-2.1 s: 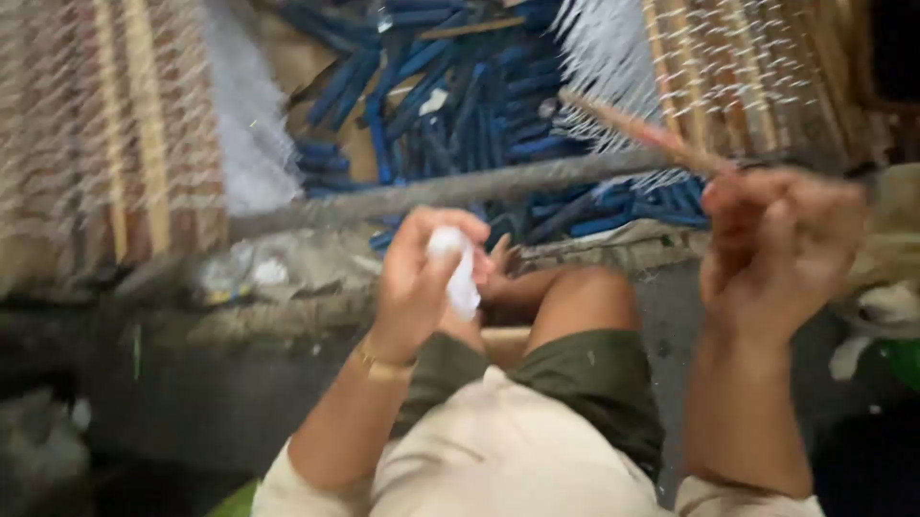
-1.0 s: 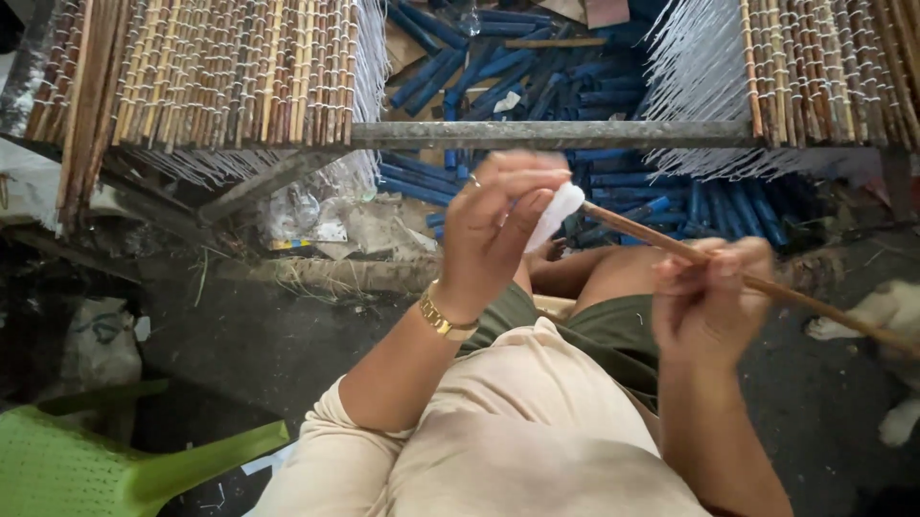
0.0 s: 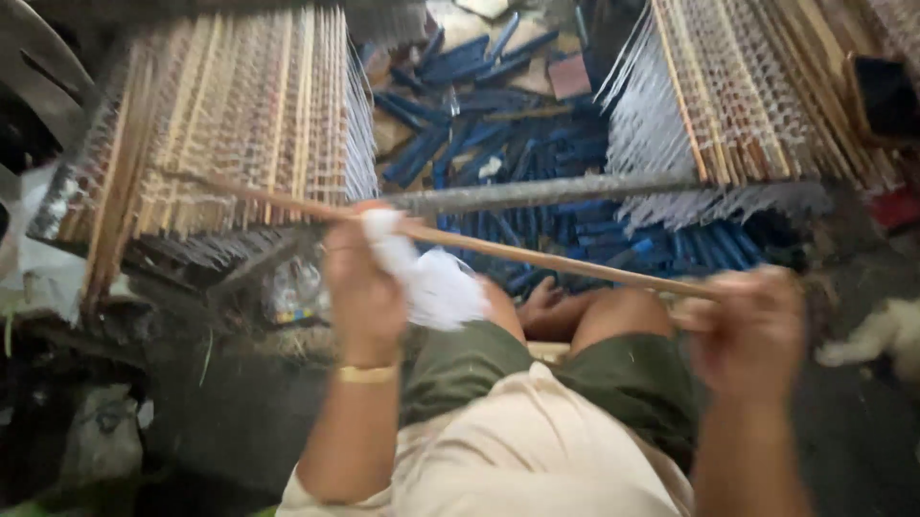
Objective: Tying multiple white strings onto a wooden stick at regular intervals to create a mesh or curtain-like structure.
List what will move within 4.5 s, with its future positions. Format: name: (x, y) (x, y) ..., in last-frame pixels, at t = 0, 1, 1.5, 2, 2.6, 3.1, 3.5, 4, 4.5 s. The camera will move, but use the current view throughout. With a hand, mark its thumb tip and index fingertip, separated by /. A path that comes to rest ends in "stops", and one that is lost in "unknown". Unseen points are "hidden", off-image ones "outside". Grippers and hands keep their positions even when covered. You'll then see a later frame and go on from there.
long wooden stick: (482, 247) (521, 286) (572, 290) (535, 283) (519, 287) (644, 312) (636, 331) (598, 328) (535, 281)
bundle of white strings: (424, 276) (501, 288) (575, 340) (551, 333) (565, 330) (618, 347) (626, 361) (590, 367) (567, 333)
left hand: (368, 226)/(377, 212) (381, 240)/(410, 201) (429, 241)/(465, 217) (549, 309)/(558, 281) (539, 320)/(555, 314) (382, 252)/(382, 223) (387, 257)/(378, 225) (401, 270)/(335, 242) (558, 321)/(554, 270)
right hand: (731, 282)/(753, 295) (656, 321)/(643, 303) (606, 310)/(603, 290) (585, 300)/(581, 290) (575, 309)/(574, 294) (674, 327)/(683, 324) (672, 357)/(683, 333) (625, 339)/(635, 343) (600, 283)/(585, 290)

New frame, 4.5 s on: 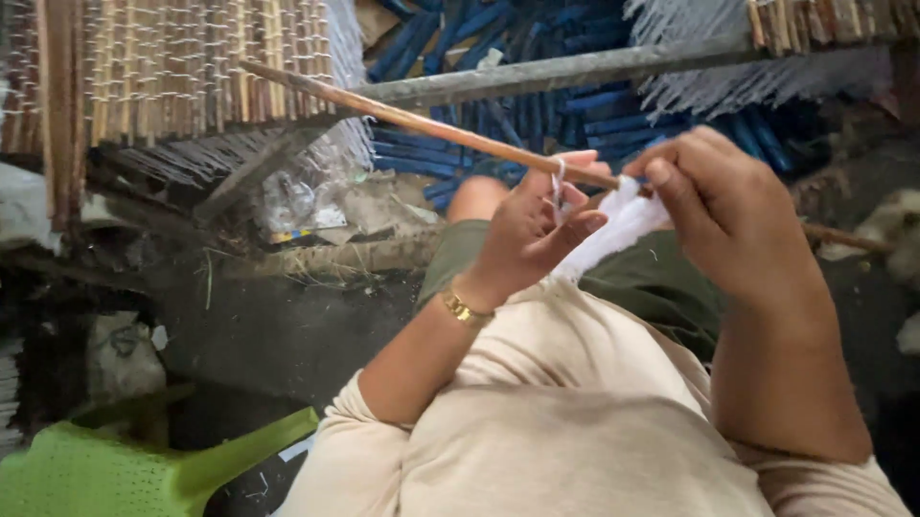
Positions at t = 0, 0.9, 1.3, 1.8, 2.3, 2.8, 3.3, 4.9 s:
long wooden stick: (572, 172) (532, 164) (515, 153) (532, 144) (572, 175) (555, 157) (608, 158) hidden
bundle of white strings: (611, 230) (617, 217) (607, 240) (603, 231) (609, 221) (585, 234) (594, 202) hidden
left hand: (598, 217)/(591, 160) (589, 209)/(608, 201) (606, 217)/(608, 212) (585, 201)/(583, 202) (546, 186)/(547, 203) (509, 167)/(516, 172) (365, 132)/(377, 122) (529, 167)/(556, 162)
right hand: (658, 166)/(633, 179) (617, 204)/(636, 191) (633, 199)/(663, 212) (620, 200)/(640, 171) (629, 198)/(639, 183) (634, 188)/(606, 157) (649, 174)/(654, 160) unknown

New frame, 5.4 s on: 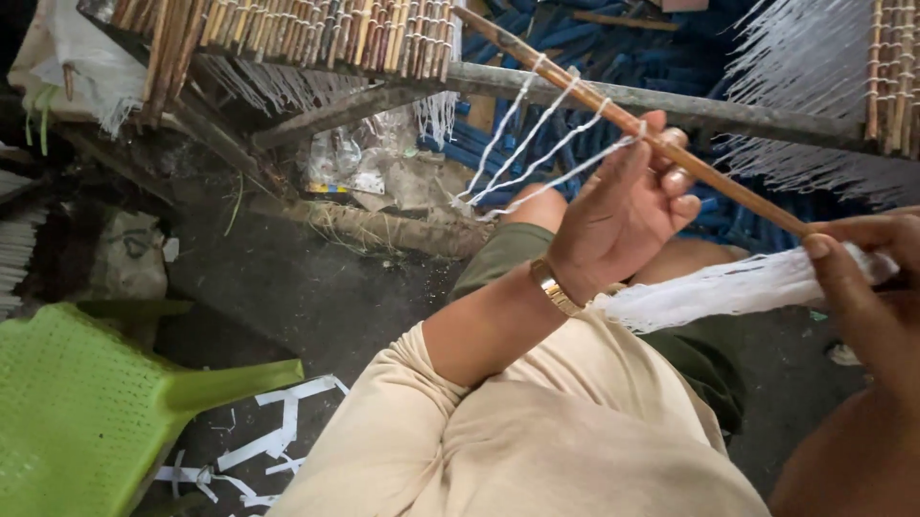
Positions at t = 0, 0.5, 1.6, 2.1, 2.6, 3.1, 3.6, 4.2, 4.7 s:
long wooden stick: (747, 198) (690, 186) (680, 178) (687, 173) (684, 165) (672, 167) (690, 169) (694, 167) (713, 173)
bundle of white strings: (740, 284) (734, 270) (721, 272) (744, 269) (729, 276) (723, 274) (739, 273) (736, 268) (735, 263)
left hand: (639, 152)/(660, 120) (719, 224)/(732, 207) (679, 208)/(686, 213) (740, 258)/(731, 239) (707, 214)/(702, 236) (708, 225)/(722, 219) (707, 213)/(703, 205) (669, 175)/(677, 182) (687, 176)/(694, 202)
right hand: (813, 240)/(820, 230) (862, 240)/(817, 221) (775, 244)/(798, 242) (791, 237)/(783, 233) (781, 247)/(778, 232) (768, 233)/(786, 257) (825, 264)/(797, 225) (789, 240)/(793, 223) (786, 229)/(795, 203)

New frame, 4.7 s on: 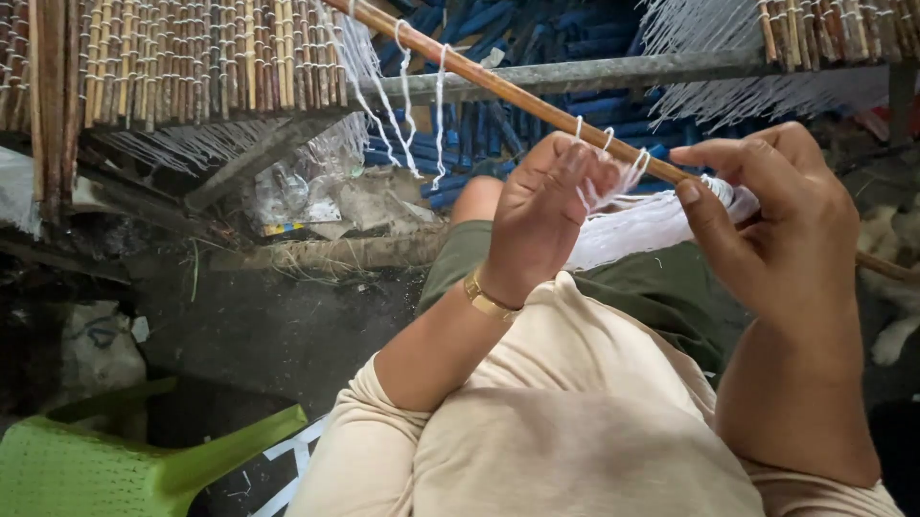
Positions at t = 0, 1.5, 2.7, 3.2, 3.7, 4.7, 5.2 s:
long wooden stick: (604, 141) (585, 130) (540, 113) (452, 95) (450, 82) (438, 79) (409, 80)
bundle of white strings: (647, 224) (634, 224) (637, 210) (666, 215) (635, 225) (670, 212) (666, 224)
left hand: (574, 153)/(588, 176) (481, 123)/(517, 138) (560, 120)/(614, 114) (649, 199)/(666, 193) (571, 179)/(588, 165) (656, 206)/(661, 198) (641, 197)/(661, 190)
right hand: (682, 180)/(685, 152) (681, 181)/(670, 164) (691, 176)/(688, 154) (701, 181)/(706, 169) (671, 180)/(700, 185) (725, 161)/(691, 173) (722, 183)/(696, 184)

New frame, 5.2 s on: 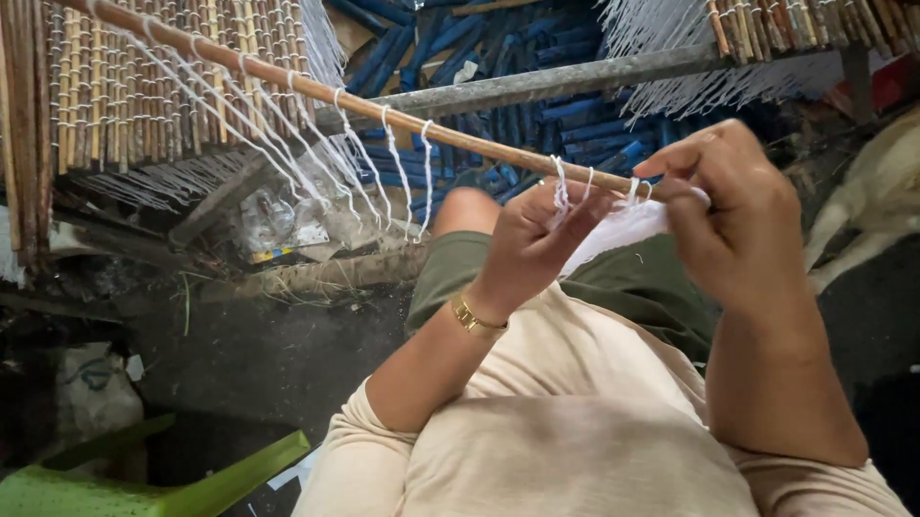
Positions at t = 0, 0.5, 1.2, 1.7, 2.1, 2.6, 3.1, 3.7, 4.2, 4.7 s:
long wooden stick: (367, 108) (397, 92) (394, 87) (423, 95) (494, 15) (372, 89) (336, 81) (325, 71) (262, 76) (193, 121)
bundle of white strings: (630, 225) (618, 232) (626, 223) (610, 218) (671, 194) (609, 192) (609, 218) (625, 205) (602, 223) (847, 275)
left hand: (600, 202)/(621, 193) (575, 199)/(591, 208) (547, 170)/(562, 201) (460, 155)/(478, 136) (462, 208)/(480, 226) (561, 146)/(598, 134) (558, 172)/(575, 184) (603, 192)/(609, 195) (566, 169)/(580, 158) (419, 149)/(443, 137)
right hand: (678, 182)/(654, 185) (690, 196)/(647, 161) (633, 174)/(631, 161) (638, 168)/(647, 149) (724, 81)/(736, 58) (652, 166)/(635, 146) (669, 163)/(658, 179) (652, 174)/(650, 164) (659, 198)/(656, 190) (891, 257)/(900, 233)

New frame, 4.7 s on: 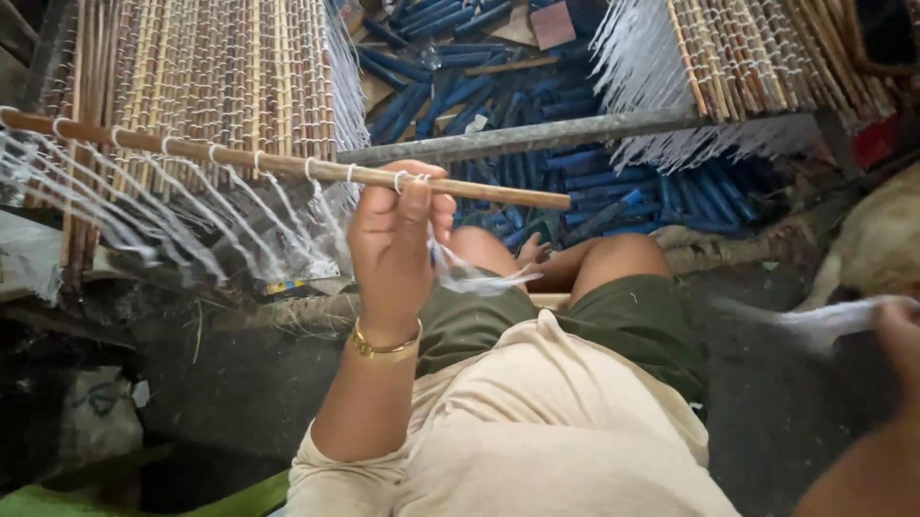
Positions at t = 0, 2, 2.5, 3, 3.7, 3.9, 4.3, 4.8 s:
long wooden stick: (237, 158) (302, 82) hidden hidden (327, 33) (314, 46) (327, 95) hidden
bundle of white strings: (831, 319) (659, 327) stops
left hand: (418, 186)/(440, 177) (529, 190)/(559, 204) (498, 258)/(505, 276) (516, 290)/(517, 291) (528, 297)/(532, 299) (532, 301)/(536, 300) (513, 291)/(518, 299) (578, 325)/(589, 302)
right hand: (872, 303)/(879, 280) (639, 205)/(617, 171) unknown

